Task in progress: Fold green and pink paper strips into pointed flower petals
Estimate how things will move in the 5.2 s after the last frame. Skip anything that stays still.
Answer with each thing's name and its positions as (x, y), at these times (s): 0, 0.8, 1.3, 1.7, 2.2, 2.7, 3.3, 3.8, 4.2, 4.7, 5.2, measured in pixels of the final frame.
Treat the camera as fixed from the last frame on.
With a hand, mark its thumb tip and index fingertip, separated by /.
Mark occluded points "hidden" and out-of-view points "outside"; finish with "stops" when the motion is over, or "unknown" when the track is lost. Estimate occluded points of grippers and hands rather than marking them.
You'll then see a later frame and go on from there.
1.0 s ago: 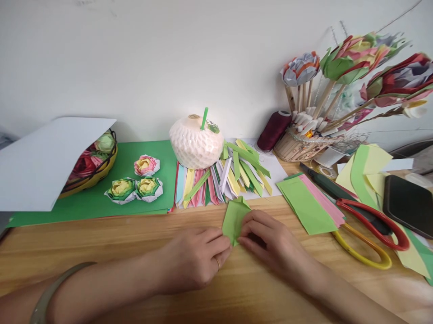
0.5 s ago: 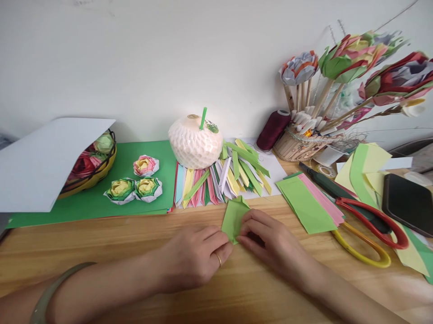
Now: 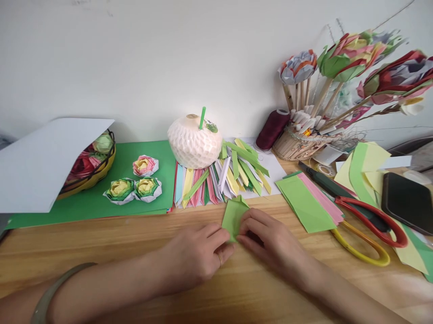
green paper folded into a petal strip: (233, 222) (234, 222) (234, 223) (243, 251) (240, 259) (243, 256) (248, 258) (247, 250) stops
left hand: (230, 250)/(224, 251) (229, 251)/(225, 250) (230, 248)/(222, 250) (225, 231)/(220, 237) (223, 243)/(233, 235) (225, 244)/(234, 234) (228, 246)/(237, 236) (224, 240)/(236, 228) (218, 240)/(236, 229) stops
right hand: (241, 232)/(245, 241) (244, 233)/(243, 236) (255, 234)/(243, 241) (246, 267)/(232, 263) (251, 229)/(244, 233) (249, 223)/(250, 229) (245, 231)/(237, 233) (248, 226)/(237, 226) (246, 230)/(236, 227) (246, 232)/(239, 229) (251, 229)/(240, 230)

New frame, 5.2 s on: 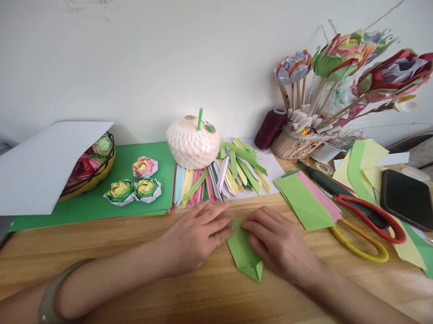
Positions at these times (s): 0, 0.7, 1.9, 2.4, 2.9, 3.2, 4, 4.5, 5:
green paper folded into a petal strip: (244, 249) (245, 250) (244, 248) (233, 218) (230, 219) stops
left hand: (215, 237)/(233, 228) (218, 240)/(234, 229) (219, 240)/(232, 227) (220, 226)/(220, 226) (215, 223)/(215, 231) (218, 227)/(217, 231) (218, 219)/(217, 229) (215, 218)/(213, 228) (213, 219)/(213, 228)
right hand: (249, 228)/(239, 228) (252, 226)/(244, 231) (261, 225)/(254, 235) (257, 220)/(247, 217) (249, 228)/(246, 231) (248, 225)/(246, 229) (248, 217)/(248, 227) (246, 215)/(248, 225) (245, 218)/(247, 225)

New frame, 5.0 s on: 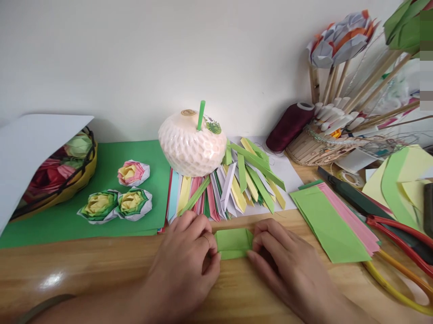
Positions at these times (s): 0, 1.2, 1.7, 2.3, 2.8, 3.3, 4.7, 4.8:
green paper folded into a petal strip: (233, 243) (234, 243) (237, 244) (234, 247) (233, 248) (234, 248) (230, 288) (237, 272)
left hand: (213, 244)/(213, 258) (215, 242)/(214, 251) (228, 255)/(225, 258) (217, 269)/(207, 284) (216, 273)/(205, 290) (213, 275)/(206, 288) (225, 281)/(231, 271) (223, 279)/(229, 280)
right hand: (254, 245)/(256, 253) (259, 246)/(255, 251) (268, 271)/(249, 265) (259, 280)/(241, 265) (243, 280)/(233, 265) (266, 271)/(244, 266) (254, 274)/(244, 269) (259, 267)/(250, 264)

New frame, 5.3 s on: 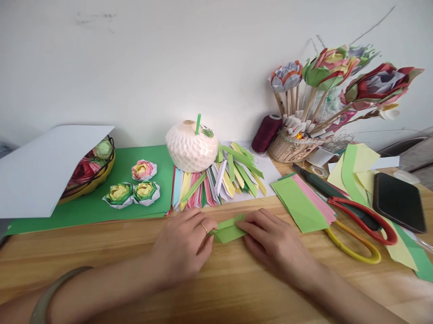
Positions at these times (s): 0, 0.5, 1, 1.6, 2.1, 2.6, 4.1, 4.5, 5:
left hand: (211, 230)/(216, 231) (217, 236)/(217, 239) (216, 237)/(217, 237) (218, 234)/(217, 241) (217, 231)/(218, 239) (217, 233)/(216, 241) (223, 248)/(232, 236) (214, 255)/(225, 235) (212, 261)/(221, 237)
right hand: (247, 231)/(236, 227) (248, 231)/(237, 228) (251, 230)/(249, 232) (248, 227)/(249, 236) (245, 222)/(249, 230) (246, 223)/(248, 230) (247, 220)/(248, 225) (238, 261)/(225, 221) (239, 278)/(220, 231)

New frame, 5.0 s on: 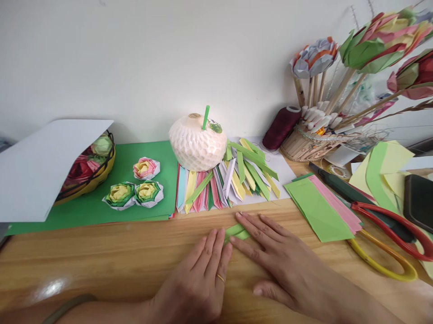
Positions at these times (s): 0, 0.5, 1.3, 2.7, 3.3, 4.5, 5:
green paper folded into a petal strip: (234, 234) (238, 233) (238, 236) (241, 244) (237, 243) (247, 244) (239, 247)
left hand: (221, 273)/(230, 245) (219, 274)/(228, 245) (221, 273)/(232, 247) (229, 243)/(227, 250) (221, 235)/(218, 246) (226, 247)/(230, 243) (228, 242)/(225, 250)
right hand: (250, 292)/(229, 239) (261, 264)/(245, 224) (256, 229)/(254, 234) (249, 250)/(251, 253) (247, 236)/(248, 245) (265, 230)/(265, 240) (240, 246)/(240, 246)

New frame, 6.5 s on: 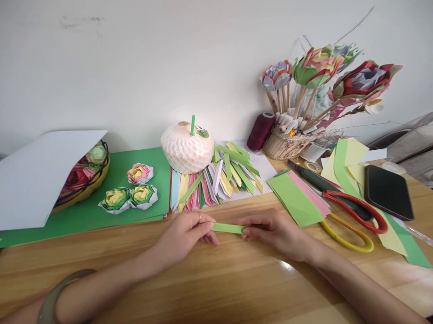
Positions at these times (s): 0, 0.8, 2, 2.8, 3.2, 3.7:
green paper folded into a petal strip: (228, 229) (229, 226) (243, 155) stops
flat green rectangular paper sheet: (296, 199) (296, 199) (298, 201) (297, 195) (309, 190) (308, 187)
left hand: (216, 223)/(217, 235) (215, 217)/(216, 225) (216, 214)/(215, 223) (219, 217)/(216, 226) stops
right hand: (240, 231)/(234, 236) (242, 226)/(242, 237) (306, 194)/(303, 184) (314, 205)/(307, 196) (308, 200)/(311, 193) (317, 198)/(314, 200)

